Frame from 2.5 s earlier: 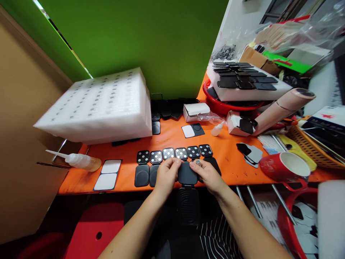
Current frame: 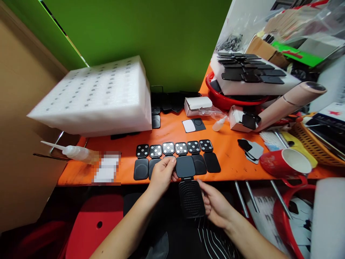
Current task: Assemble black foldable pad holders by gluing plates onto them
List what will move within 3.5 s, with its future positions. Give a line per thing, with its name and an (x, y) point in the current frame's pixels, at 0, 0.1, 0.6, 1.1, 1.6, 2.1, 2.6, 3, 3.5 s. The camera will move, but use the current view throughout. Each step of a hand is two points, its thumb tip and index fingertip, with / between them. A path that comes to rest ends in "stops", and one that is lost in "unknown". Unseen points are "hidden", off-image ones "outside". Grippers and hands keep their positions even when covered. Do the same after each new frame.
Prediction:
black foldable pad holder: (188, 185) (189, 183) (233, 135) (257, 118) stops
black foldable pad holder: (156, 117) (156, 117) (156, 117) (158, 114) (164, 111) (189, 161) (193, 174) (193, 176) (183, 162)
left hand: (177, 157)/(178, 166) (176, 157)/(178, 166) (170, 133)/(167, 124) (170, 128)/(165, 120) (166, 124)/(166, 115) (185, 178)/(188, 170) (182, 174)/(198, 177) (177, 170)/(199, 177) (183, 166)/(181, 159)
right hand: (197, 179)/(199, 194) (194, 198)/(195, 213) (238, 147)/(242, 159) (262, 126)/(256, 135) (223, 152)/(219, 153) (197, 145)/(202, 156) (198, 151)/(203, 161) (199, 152)/(204, 163) (192, 170)/(193, 182)

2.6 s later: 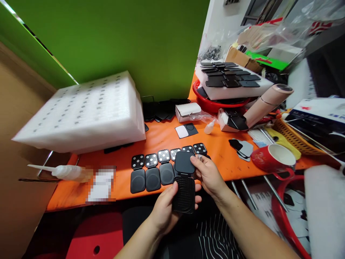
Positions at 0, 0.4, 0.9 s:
black foldable pad holder: (184, 181) (185, 183) (176, 170)
left hand: (178, 181)/(194, 182) (173, 178)/(195, 182) (179, 173)/(176, 166)
right hand: (191, 156)/(197, 166) (192, 157)/(198, 168) (188, 176)/(190, 188)

